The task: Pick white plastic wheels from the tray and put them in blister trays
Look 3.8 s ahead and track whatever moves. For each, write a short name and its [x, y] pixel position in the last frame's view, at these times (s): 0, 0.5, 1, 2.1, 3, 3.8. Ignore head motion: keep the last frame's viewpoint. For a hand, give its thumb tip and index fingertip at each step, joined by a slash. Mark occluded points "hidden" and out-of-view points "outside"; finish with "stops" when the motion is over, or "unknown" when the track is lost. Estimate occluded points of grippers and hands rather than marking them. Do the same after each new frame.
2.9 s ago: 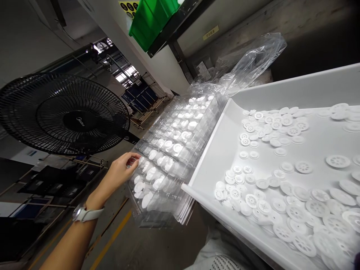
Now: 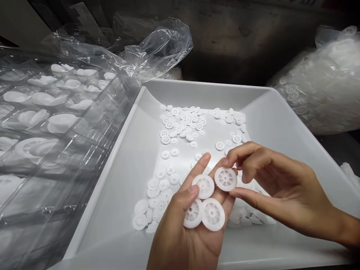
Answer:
handful of white plastic wheels: [208, 200] [206, 201] [205, 205] [208, 201] [209, 201] [199, 195]
left hand: [199, 177]/[205, 156] [196, 180]/[202, 153] [183, 180]/[204, 152] [189, 181]/[201, 159] [189, 179]/[204, 161] [182, 179]/[193, 156]
right hand: [234, 198]/[246, 188] [232, 194]/[238, 178] [231, 193]/[234, 173] [224, 195]/[219, 174] [230, 209]/[214, 216] [238, 227]/[224, 232]

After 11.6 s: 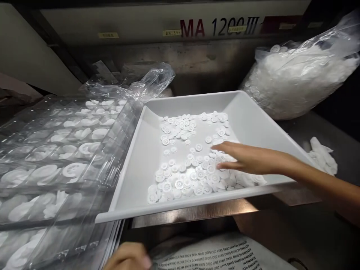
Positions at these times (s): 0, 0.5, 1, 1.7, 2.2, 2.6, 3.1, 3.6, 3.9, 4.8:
handful of white plastic wheels: hidden [205, 184] [183, 166] [190, 166] [196, 168] stops
white spoked plastic wheel: hidden hidden hidden hidden [195, 149] [191, 148] [192, 148] [195, 148] [194, 149] [214, 122]
right hand: [223, 178]/[213, 159] [209, 189]/[207, 190] [179, 165]/[184, 166] [202, 143]/[190, 140] [195, 145]/[190, 143] [208, 158]/[202, 155] [202, 147]/[201, 145] [198, 158]/[189, 143] [209, 163]/[191, 136] [209, 129]/[208, 125]

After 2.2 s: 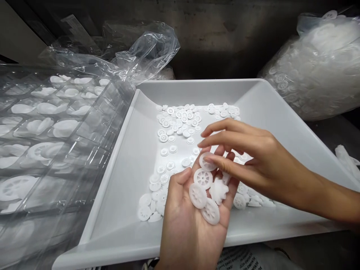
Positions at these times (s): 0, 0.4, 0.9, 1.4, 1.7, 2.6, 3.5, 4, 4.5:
white spoked plastic wheel: [207, 161] [201, 160] [204, 162] [208, 163] [207, 164] [246, 126] [208, 158] [205, 159] [201, 157]
right hand: [211, 162]/[203, 155] [232, 184]/[218, 175] [220, 164]/[216, 157] [215, 182]/[200, 155] [233, 193]/[205, 145] [235, 136]/[235, 131] [226, 187]/[218, 172] [234, 195]/[220, 181] [234, 180]/[224, 168]

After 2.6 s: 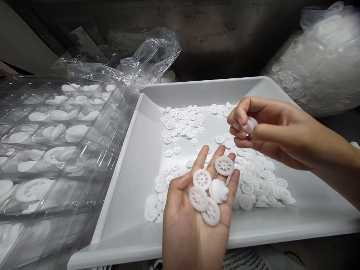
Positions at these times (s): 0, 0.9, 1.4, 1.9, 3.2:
white spoked plastic wheel: [250, 125] [213, 158] [209, 159] [206, 158] [200, 159]
left hand: [193, 168]/[206, 148] [202, 167]/[209, 147] [197, 170]/[204, 149] [195, 171]/[203, 148] [187, 172]/[194, 152]
right hand: [239, 135]/[239, 131] [232, 187]/[223, 173] [240, 195]/[225, 181] [239, 180]/[229, 168] [239, 177]/[226, 164]

